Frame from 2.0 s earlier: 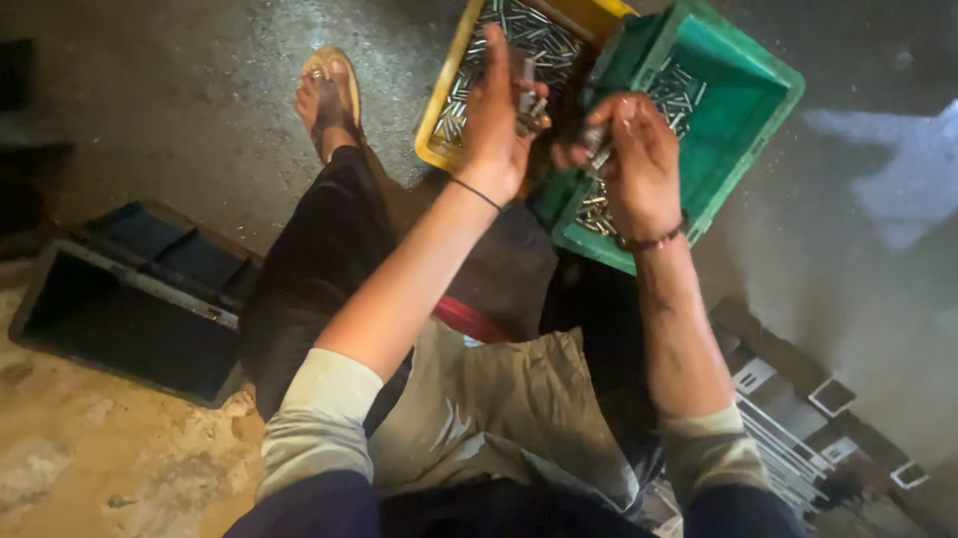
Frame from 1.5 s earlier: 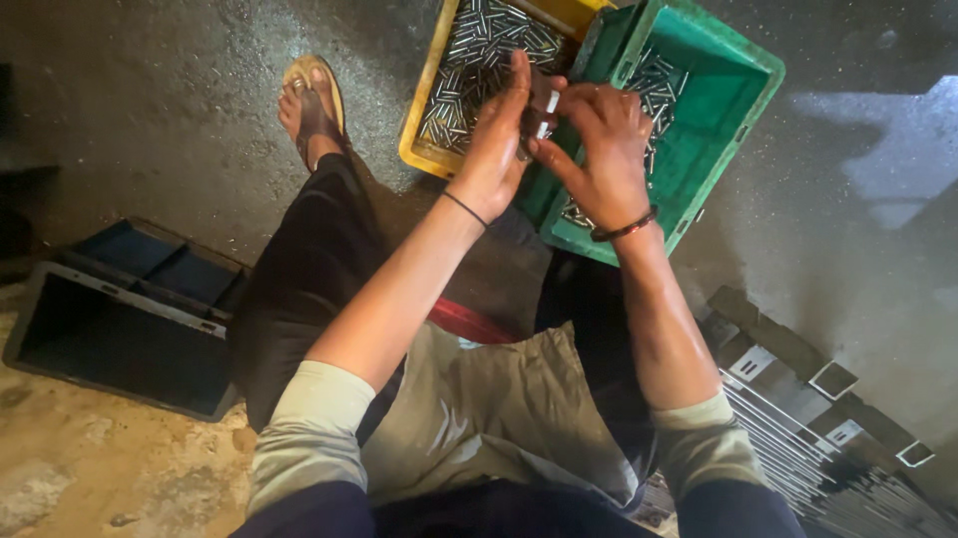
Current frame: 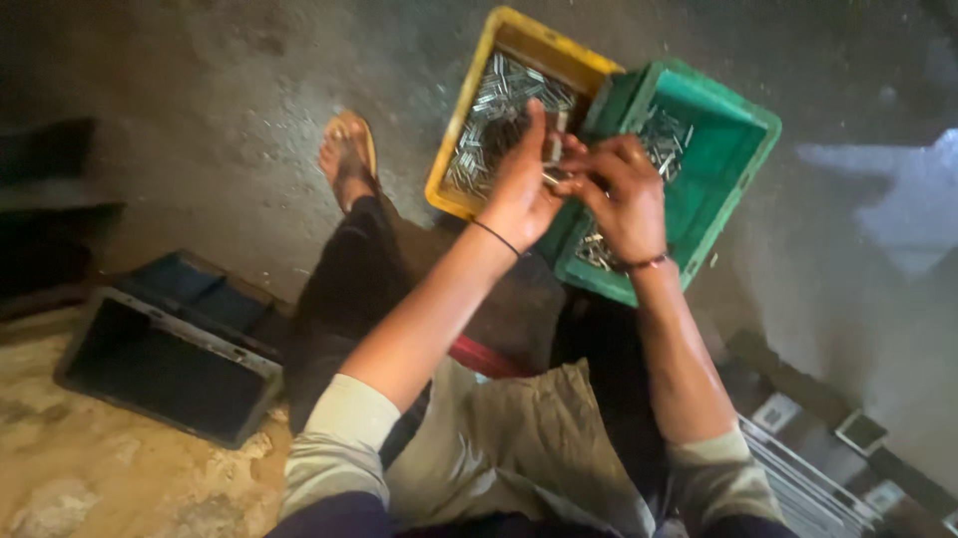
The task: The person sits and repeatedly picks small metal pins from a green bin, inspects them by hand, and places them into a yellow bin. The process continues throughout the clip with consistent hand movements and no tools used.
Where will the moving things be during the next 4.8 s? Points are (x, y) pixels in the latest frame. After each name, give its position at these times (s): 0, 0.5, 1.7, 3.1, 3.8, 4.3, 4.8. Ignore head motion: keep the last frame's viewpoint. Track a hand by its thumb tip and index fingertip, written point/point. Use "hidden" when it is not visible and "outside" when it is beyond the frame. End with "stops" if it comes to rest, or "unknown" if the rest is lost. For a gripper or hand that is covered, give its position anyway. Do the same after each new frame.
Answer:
small metal gauge block: (554, 131) (572, 142) (569, 140) (564, 144) (574, 143) (564, 143) (566, 146)
handful of small steel pins: (554, 173) (573, 168) (576, 163) (569, 161) (577, 170) stops
left hand: (529, 104)/(562, 132) (551, 96)/(580, 148) (550, 97)/(568, 143) (545, 103)/(558, 145) (562, 103)/(571, 149) (545, 106)/(577, 136) (554, 112)/(571, 146)
right hand: (568, 181)/(573, 162) (598, 149)/(593, 148) (599, 159)/(592, 145) (582, 168)/(582, 152) (589, 160)/(584, 148) (561, 179)/(590, 158) (606, 154)/(592, 136)

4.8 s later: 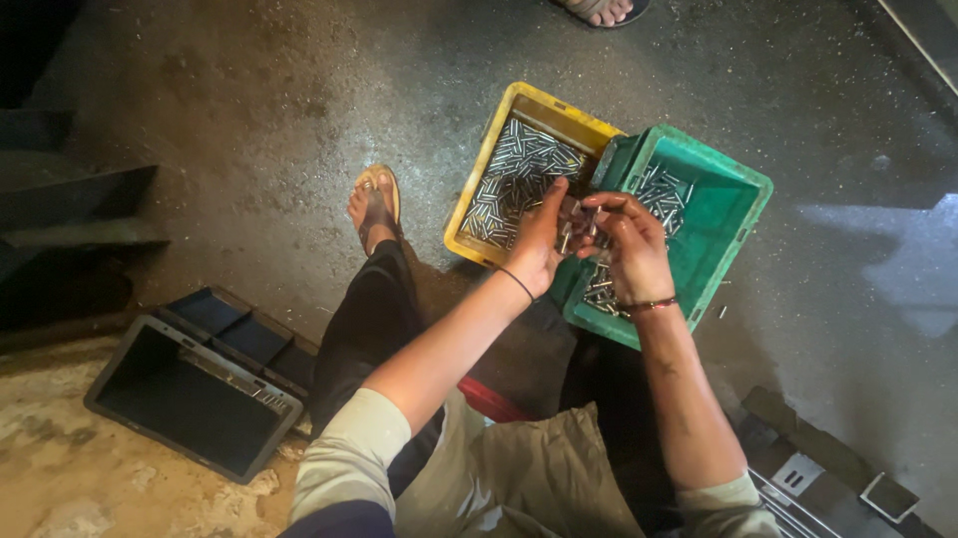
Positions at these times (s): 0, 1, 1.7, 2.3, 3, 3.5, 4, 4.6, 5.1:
small metal gauge block: (570, 211) (569, 209) (554, 196) (562, 207) (567, 207) (560, 199) (562, 207) (562, 206) (527, 184)
handful of small steel pins: (581, 232) (581, 233) (575, 223) (571, 226) (570, 224) (565, 219) (581, 225) (570, 218) (559, 213)
left hand: (559, 183)/(575, 211) (562, 179)/(569, 212) (536, 168)/(562, 192) (543, 171)/(568, 208) (554, 174)/(569, 214) (546, 166)/(590, 189) (550, 164)/(586, 204) (548, 167)/(577, 206) (500, 154)/(534, 167)
right hand: (604, 217)/(591, 202) (583, 226)/(583, 212) (585, 219)/(590, 217) (586, 224)/(584, 215) (580, 219)/(571, 215) (577, 219)/(575, 214) (589, 228)/(582, 207) (576, 221)/(573, 211) (593, 216)/(597, 186)

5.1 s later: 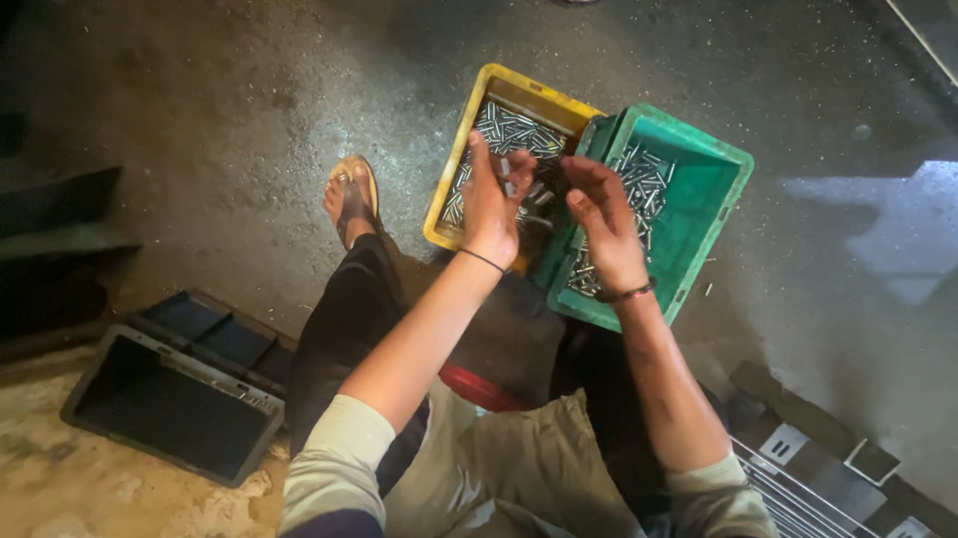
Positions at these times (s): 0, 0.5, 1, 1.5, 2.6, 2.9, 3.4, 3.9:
small metal gauge block: (501, 169) (534, 186) (544, 192) (525, 166) (539, 168) (539, 170) (563, 180) (578, 192)
handful of small steel pins: hidden hidden hidden hidden (601, 248) (601, 252) (703, 252) (726, 236)
left hand: (472, 139)/(508, 151) (516, 146)/(561, 175) (528, 154)/(558, 188) (499, 144)/(530, 160) (513, 147)/(541, 164) (514, 148)/(541, 168) (540, 158)/(560, 177) (560, 168)/(572, 191)
right hand: (570, 200)/(573, 168) (558, 208)/(557, 196) (558, 209)/(553, 197) (626, 188)/(632, 179) (571, 285)/(583, 234) (583, 258)/(595, 244) (713, 241)/(713, 224) (762, 224)/(751, 227)

